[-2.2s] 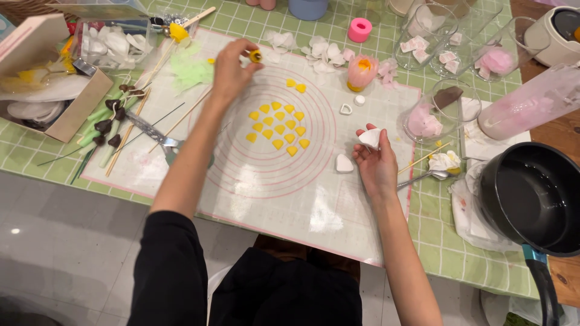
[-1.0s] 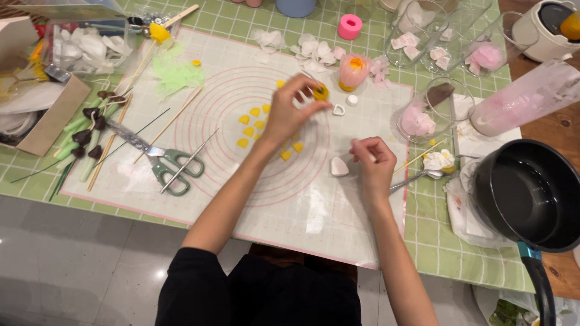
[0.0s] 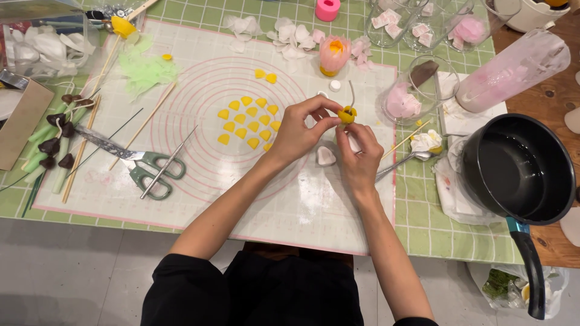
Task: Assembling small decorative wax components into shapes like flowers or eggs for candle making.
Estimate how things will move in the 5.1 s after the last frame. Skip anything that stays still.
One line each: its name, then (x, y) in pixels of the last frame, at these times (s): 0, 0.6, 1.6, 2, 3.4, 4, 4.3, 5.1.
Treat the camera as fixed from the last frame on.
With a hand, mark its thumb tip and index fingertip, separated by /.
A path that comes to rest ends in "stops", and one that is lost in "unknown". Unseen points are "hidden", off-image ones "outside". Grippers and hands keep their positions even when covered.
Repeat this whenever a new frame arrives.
green wax stem with brown bud and wick: (344, 124) (341, 124) (338, 124) (337, 124) (329, 133) (338, 131) stops
cluster of thin yellow wax petals: (346, 115) (342, 113) (339, 111) (339, 112) (328, 111) (318, 103) (331, 112) (334, 113)
left hand: (338, 120)/(341, 109) (333, 120)/(331, 119) (326, 107)/(331, 103) (332, 113)/(336, 104) (319, 110)/(326, 108) (313, 105)/(318, 100) (325, 111)/(331, 105) (327, 121)/(333, 113)
right hand: (339, 131)/(343, 125) (337, 133)/(338, 125) (334, 133)/(336, 125) (334, 131)/(335, 124) (330, 137)/(321, 135) (333, 138)/(338, 133) (333, 135)/(343, 133) (338, 135)/(346, 135)

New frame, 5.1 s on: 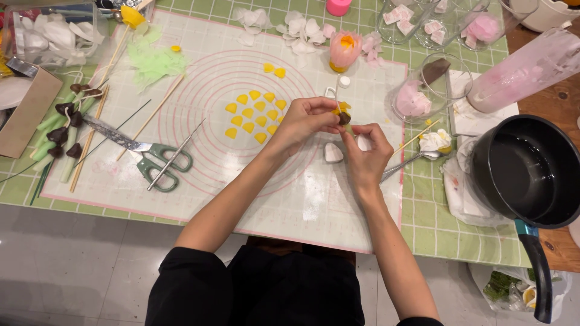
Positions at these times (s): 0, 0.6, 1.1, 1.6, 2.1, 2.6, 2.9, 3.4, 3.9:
green wax stem with brown bud and wick: (348, 128) (354, 120) (343, 126) (339, 128) (334, 118) (325, 128) (321, 126) (274, 78) (201, 70)
cluster of thin yellow wax petals: (342, 108) (337, 110) (334, 107) (331, 108) (327, 101) (320, 96) (316, 98) (226, 52) (183, 57)
left hand: (334, 116)/(341, 108) (330, 115)/(336, 106) (334, 114)/(337, 104) (329, 114)/(334, 106) (321, 106)/(329, 100) (317, 104)/(326, 96) (319, 107)/(322, 99) (233, 59)/(232, 51) (192, 59)/(194, 54)
right hand: (345, 131)/(353, 131) (347, 128)/(352, 128) (338, 131)/(344, 130) (337, 135)/(343, 134) (337, 127)/(337, 122) (338, 124)/(325, 130) (331, 122)/(321, 126) (281, 84)/(280, 84) (221, 58)/(228, 48)

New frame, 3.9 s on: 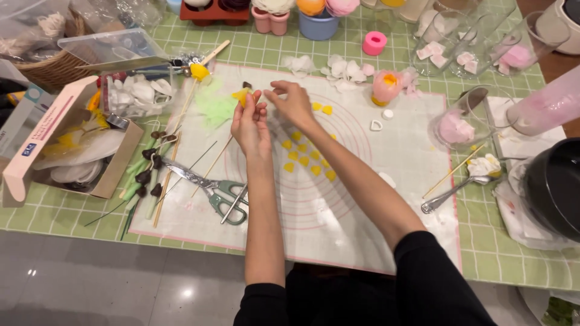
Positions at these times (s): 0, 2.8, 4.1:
white petal mold half, hollowed: hidden outside (412, 141)
metal needle tool: (234, 205) hidden (276, 172)
left hand: (248, 97)/(248, 93) (539, 44)/(535, 44) (281, 178)/(275, 179)
right hand: (269, 94)/(273, 85) outside/(574, 103) (419, 129)/(407, 128)

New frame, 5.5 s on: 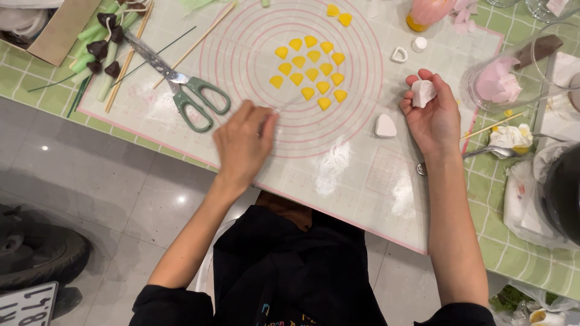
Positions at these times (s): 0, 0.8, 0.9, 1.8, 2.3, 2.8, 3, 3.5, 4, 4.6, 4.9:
white petal mold half, hollowed: (423, 93) (402, 86) (401, 87) (393, 94) (403, 90) (434, 83) (431, 82) (420, 89) (423, 88) (426, 91) (421, 92)
white petal mold half, flat-backed: (385, 126) (385, 126) (385, 126) (385, 126) (385, 126) (390, 128) (395, 118) (430, 82) (433, 78) (433, 82) (427, 84)
metal needle tool: (272, 112) (241, 104) stops
small yellow wax petal: (324, 104) (326, 101) (327, 101) (396, 90) (403, 92) (435, 84) (431, 83) hidden hidden hidden hidden
left hand: (275, 116)/(270, 113) (322, 109)/(324, 100) (323, 107)/(319, 105) (381, 102)/(382, 98) (394, 78)/(409, 71) (377, 142)/(394, 124) (376, 126)/(395, 114) (409, 98)/(431, 75) (416, 96)/(441, 67) (427, 88)/(429, 79) (420, 89)/(421, 85)
right hand: (439, 76)/(423, 73) (422, 80)/(403, 72) (419, 83)/(399, 74) (409, 88)/(385, 83) (424, 83)/(399, 79) (454, 80)/(434, 75) (451, 79)/(428, 74) (449, 75)/(417, 77) (434, 82)/(421, 69) (430, 86)/(429, 76) (426, 88)/(423, 79)

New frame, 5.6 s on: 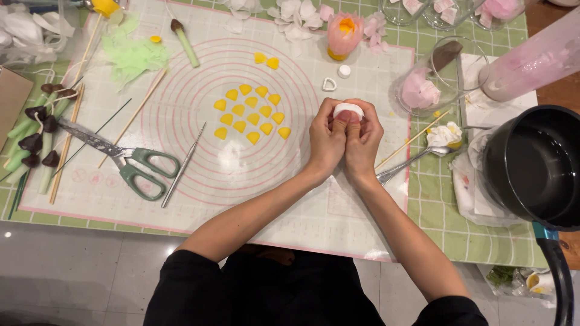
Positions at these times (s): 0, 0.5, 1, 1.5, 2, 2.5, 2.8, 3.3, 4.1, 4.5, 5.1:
white petal mold half, hollowed: (348, 115) (347, 114) (350, 110) (348, 112) (359, 105) (369, 107) (362, 113) (359, 113) (366, 99) (388, 106) (386, 105)
white petal mold half, flat-backed: (348, 110) (348, 110) (350, 105) (339, 104) (337, 93) (326, 143) stops
small yellow wax petal: hidden hidden hidden hidden (358, 105) (369, 107) (356, 113) (352, 113) (244, 60) (234, 57) (234, 57)
left hand: (348, 110)/(348, 111) (347, 109)/(348, 113) (346, 105)/(346, 105) (349, 128)/(354, 100) (342, 107)/(344, 84) (343, 101)/(342, 94) (351, 117)/(353, 104) (349, 121)/(350, 110) (248, 67)/(244, 52) (279, 130)/(286, 120) (284, 140)/(280, 131)
right hand: (351, 110)/(346, 103) (350, 111)/(345, 104) (354, 109)/(348, 95) (361, 106)/(348, 95) (372, 104)/(356, 91) (388, 105)/(367, 97) (371, 113)/(362, 107) (360, 113)/(361, 109) (383, 94)/(364, 88) (404, 95)/(385, 89) (401, 94)/(385, 88)

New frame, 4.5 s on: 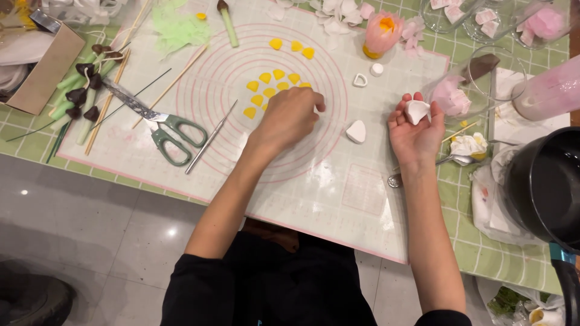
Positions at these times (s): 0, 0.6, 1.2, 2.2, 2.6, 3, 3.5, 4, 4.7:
metal needle tool: (211, 138) (211, 138) (211, 138) (211, 138) (211, 138) (222, 123) (271, 145) (276, 139) (208, 112)
left hand: (308, 118)/(317, 110) (311, 129)/(309, 120) (310, 126)/(317, 108) (310, 126)/(324, 108) (311, 124)/(321, 108) (222, 131)/(214, 126) (273, 146)/(270, 142) (278, 141)/(276, 141) (282, 124)/(283, 110)

